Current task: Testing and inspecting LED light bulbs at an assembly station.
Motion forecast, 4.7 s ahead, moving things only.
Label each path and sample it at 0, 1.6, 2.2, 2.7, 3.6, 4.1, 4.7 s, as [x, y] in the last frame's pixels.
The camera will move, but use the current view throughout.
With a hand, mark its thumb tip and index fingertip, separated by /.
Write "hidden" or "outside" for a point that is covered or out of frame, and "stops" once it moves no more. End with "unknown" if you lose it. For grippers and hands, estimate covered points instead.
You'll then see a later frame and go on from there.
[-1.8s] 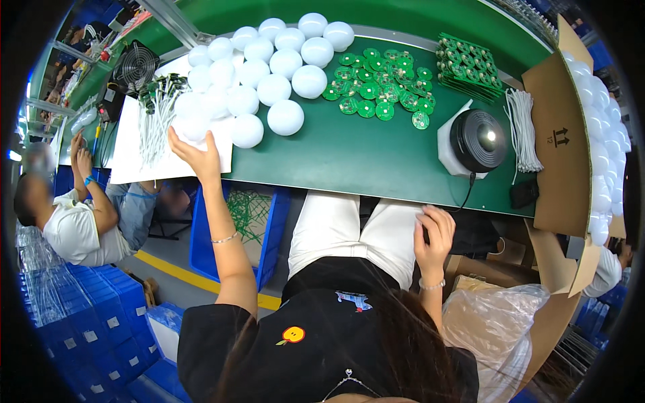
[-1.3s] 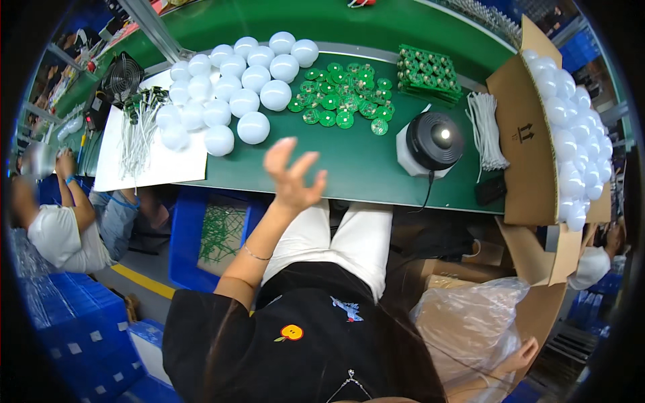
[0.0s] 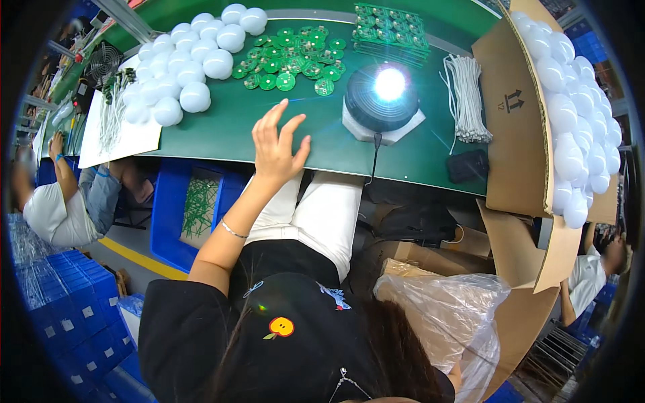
white plastic bulb globe: hidden [498, 394] [304, 157] [296, 154] [343, 147] [416, 80] [430, 91]
white plastic bulb globe: hidden [499, 366] [242, 161] [247, 148] [266, 149] [258, 129] [258, 132]
left hand: [305, 138]/[301, 115] [345, 205]/[342, 168] [251, 189]/[243, 134] [211, 135]/[266, 130] [235, 135]/[289, 138] [272, 145]/[244, 109] [274, 146]/[249, 111]
right hand: [503, 327]/[500, 322] outside/[516, 375] [319, 159]/[294, 127] [324, 143]/[316, 119] [317, 170]/[374, 131] [405, 100]/[440, 69] [420, 115]/[451, 83]

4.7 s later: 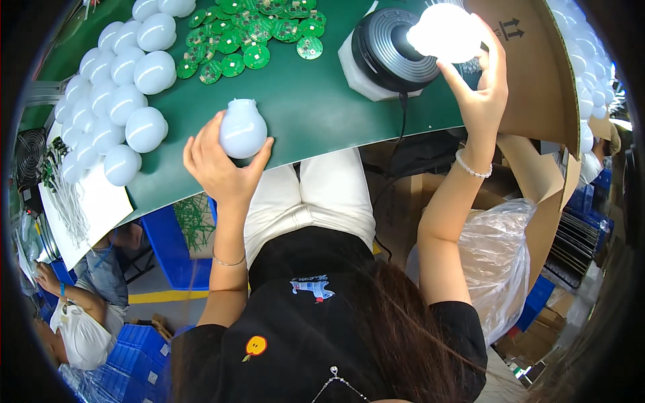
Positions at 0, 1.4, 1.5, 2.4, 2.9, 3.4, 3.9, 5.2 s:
white plastic bulb globe: [446, 33] [431, 23] [432, 18] [434, 24] [425, 30] [428, 19] [437, 33] [424, 23]
right hand: [438, 61]/[470, 25] [392, 43]/outside [424, 73]/[478, 28] [417, 50]/[462, 14] [408, 59]/[464, 23] [397, 42]/[445, 6] [413, 61]/[462, 26] [398, 46]/[443, 13]

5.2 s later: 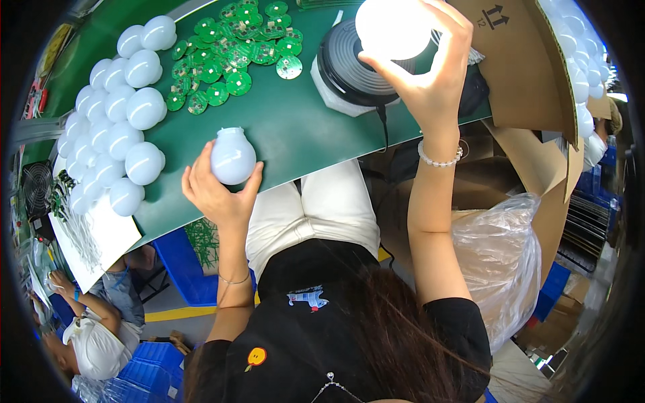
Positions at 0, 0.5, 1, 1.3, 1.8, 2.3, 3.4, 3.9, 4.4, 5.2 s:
white plastic bulb globe: [393, 26] [415, 30] [386, 27] [388, 20] [406, 41] [391, 18] [386, 24] [401, 26] [344, 32] [104, 208]
white plastic bulb globe: [233, 158] [232, 159] [231, 160] [230, 161] [232, 157] [233, 158] [233, 157] [234, 157] [251, 150] [180, 262]
right hand: [372, 55]/[411, 13] [381, 57]/[414, 15] [363, 52]/[395, 3] [361, 49]/[395, 23] [393, 71]/[434, 19] [363, 50]/[409, 4] [362, 48]/[419, 6] [364, 51]/[432, 15] [329, 72]/outside [115, 212]/[94, 209]

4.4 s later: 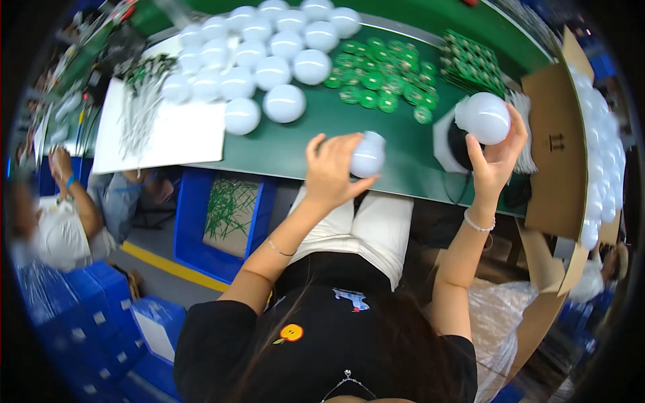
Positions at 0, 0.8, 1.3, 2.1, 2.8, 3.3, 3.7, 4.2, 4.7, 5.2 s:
white plastic bulb globe: [485, 118] [188, 115] stops
white plastic bulb globe: [367, 155] [230, 209] [229, 202] [288, 182] [504, 132] [506, 131] [508, 132] [508, 133] [505, 126] [503, 135]
left hand: [373, 175]/[357, 136] [255, 207]/[208, 205] [252, 201]/[208, 200] [296, 189]/[270, 159] [355, 156]/[354, 135] [352, 155]/[354, 142] unknown
right hand: [464, 135]/[504, 105] [193, 126]/[180, 107] [189, 113]/[181, 99] [297, 202]/[284, 167] [495, 144]/[525, 123] [479, 151]/[509, 129] [484, 137]/[505, 124] [505, 148]/[524, 126] [481, 134]/[512, 116] [487, 148]/[524, 134]

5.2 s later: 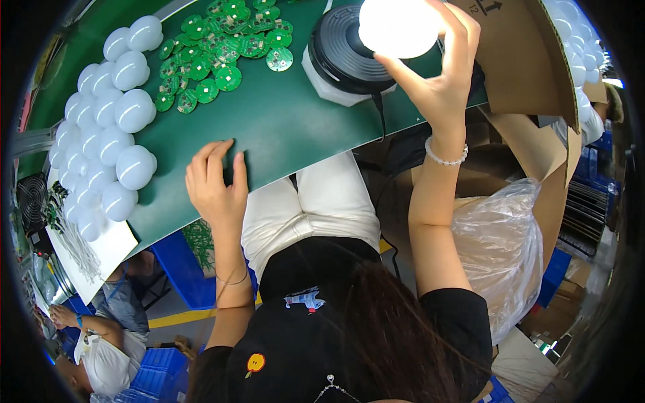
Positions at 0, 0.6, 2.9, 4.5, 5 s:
white plastic bulb globe: [399, 23] [397, 10] [402, 19] [396, 15] [391, 23]
right hand: [385, 52]/[431, 6] [369, 38]/outside [397, 51]/[438, 9] [348, 44]/outside [381, 57]/[423, 3]

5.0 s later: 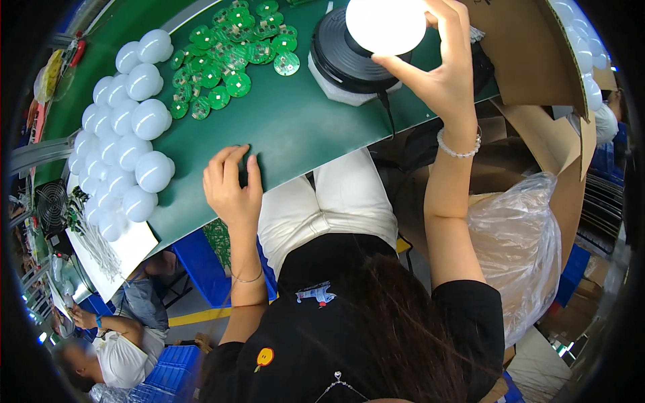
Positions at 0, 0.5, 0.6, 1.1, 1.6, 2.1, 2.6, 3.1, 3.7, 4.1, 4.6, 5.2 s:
white plastic bulb globe: [386, 21] [376, 3] [386, 3] [406, 24] [386, 6] [397, 29] [374, 12] [383, 8] [383, 16] [347, 89] [292, 175] [190, 212]
right hand: [380, 56]/outside [347, 36]/outside [359, 43]/outside [388, 55]/[430, 11] [353, 35]/outside [395, 60]/[435, 16] [360, 45]/outside [366, 47]/[426, 1] [364, 50]/outside [331, 130]/[386, 52] [304, 211]/[343, 131] [304, 143]/[309, 146]

